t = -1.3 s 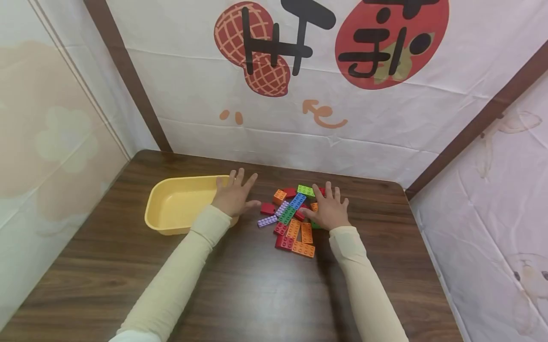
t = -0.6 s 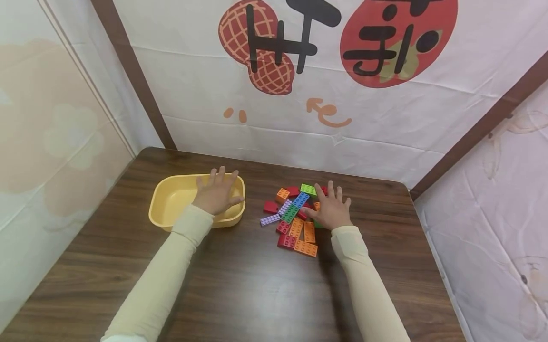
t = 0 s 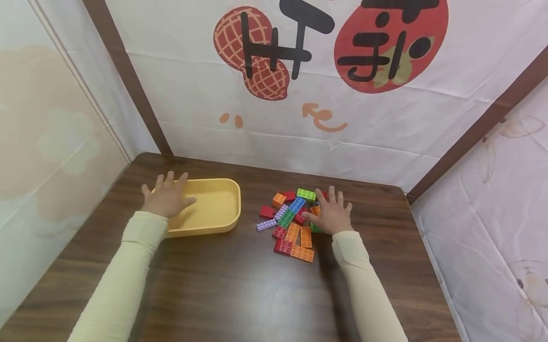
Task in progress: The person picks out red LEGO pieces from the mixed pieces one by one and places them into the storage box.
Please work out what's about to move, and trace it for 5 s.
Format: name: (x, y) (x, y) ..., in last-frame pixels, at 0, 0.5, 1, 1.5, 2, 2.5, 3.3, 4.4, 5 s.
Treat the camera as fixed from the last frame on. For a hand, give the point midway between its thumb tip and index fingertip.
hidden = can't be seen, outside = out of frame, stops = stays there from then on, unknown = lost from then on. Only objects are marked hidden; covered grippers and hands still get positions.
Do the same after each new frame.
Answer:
yellow plastic storage box: (193, 207) (193, 207) (193, 207) (193, 207) (193, 207) (193, 207) (193, 207) (200, 210) (212, 211)
red LEGO brick: hidden hidden hidden (336, 228) (336, 228) (338, 228) (340, 227) (342, 220) (338, 212)
left hand: (182, 185) (153, 191) (147, 190) (147, 190) (147, 190) (147, 190) (147, 190) (157, 189) (170, 190)
right hand: (299, 201) (309, 202) (320, 203) (333, 211) (328, 218) (329, 221) (331, 226) (330, 221) (325, 214)

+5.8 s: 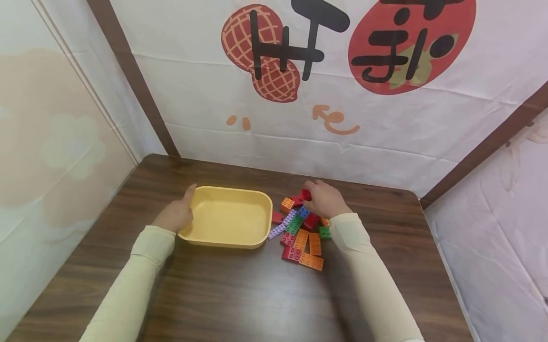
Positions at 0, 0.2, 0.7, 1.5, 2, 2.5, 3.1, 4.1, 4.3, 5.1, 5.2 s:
red LEGO brick: (306, 195) (294, 193) (261, 191) (215, 199) hidden hidden hidden (213, 207) stops
right hand: (291, 197) (281, 194) (250, 193) (207, 199) (199, 203) (199, 208) (198, 206) (211, 193) (224, 189) (272, 189) (279, 191)

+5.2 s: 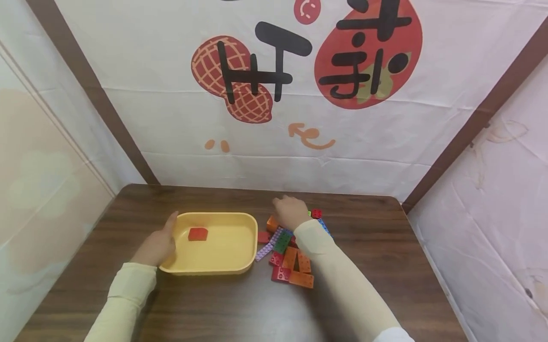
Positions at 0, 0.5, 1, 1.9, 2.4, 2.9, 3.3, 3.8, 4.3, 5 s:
red LEGO brick: (298, 239) (298, 239) (299, 240) hidden hidden (272, 215) (252, 213) (220, 219) hidden hidden
right hand: (263, 210) (287, 229) (290, 233) (284, 237) (280, 222) (260, 214) (241, 213) (211, 220) (186, 234) (179, 247)

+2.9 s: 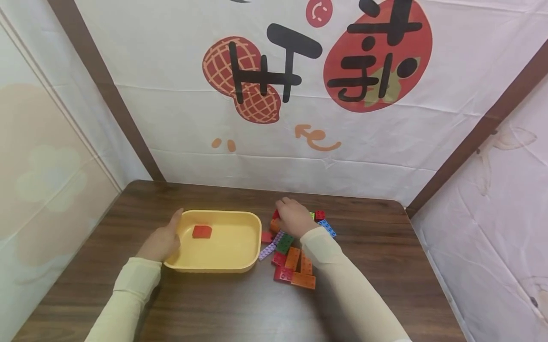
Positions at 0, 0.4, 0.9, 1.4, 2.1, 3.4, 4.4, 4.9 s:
red LEGO brick: (277, 215) (256, 212) (224, 217) hidden hidden hidden (198, 241) (198, 241)
right hand: (265, 214) (246, 212) (216, 218) (191, 231) (183, 244) (177, 238) (193, 226) (216, 218)

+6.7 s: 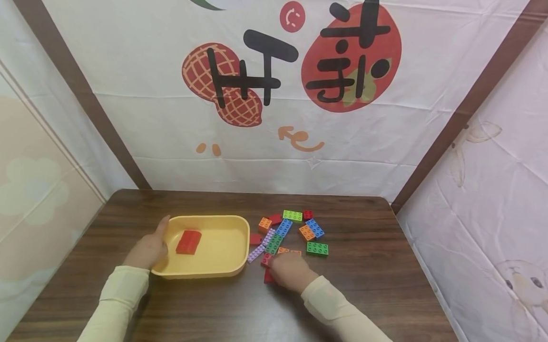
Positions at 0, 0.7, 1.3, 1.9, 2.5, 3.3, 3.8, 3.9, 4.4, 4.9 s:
red LEGO brick: (270, 276) (265, 284) hidden hidden (261, 263) (184, 248) (178, 264) stops
right hand: (265, 275) (256, 285) (250, 283) (248, 282) (251, 264) (178, 249) (168, 263) (169, 262) (168, 263) (165, 255)

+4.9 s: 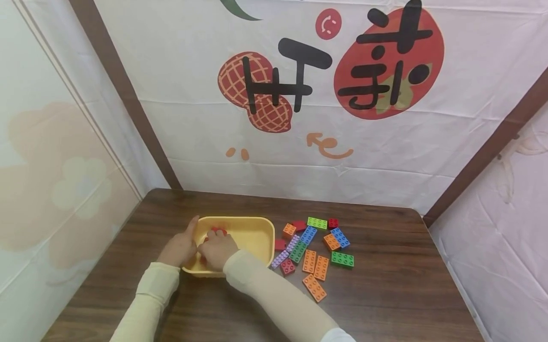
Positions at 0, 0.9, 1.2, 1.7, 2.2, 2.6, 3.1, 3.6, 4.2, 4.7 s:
red LEGO brick: (300, 225) (300, 225) (300, 225) (300, 225) (300, 225) (300, 225) (300, 225) (298, 225) (297, 221) (289, 213)
right hand: (193, 255) (196, 259) (192, 257) (203, 248) (237, 227) (260, 221) (287, 225) (286, 223) (286, 219) (277, 213)

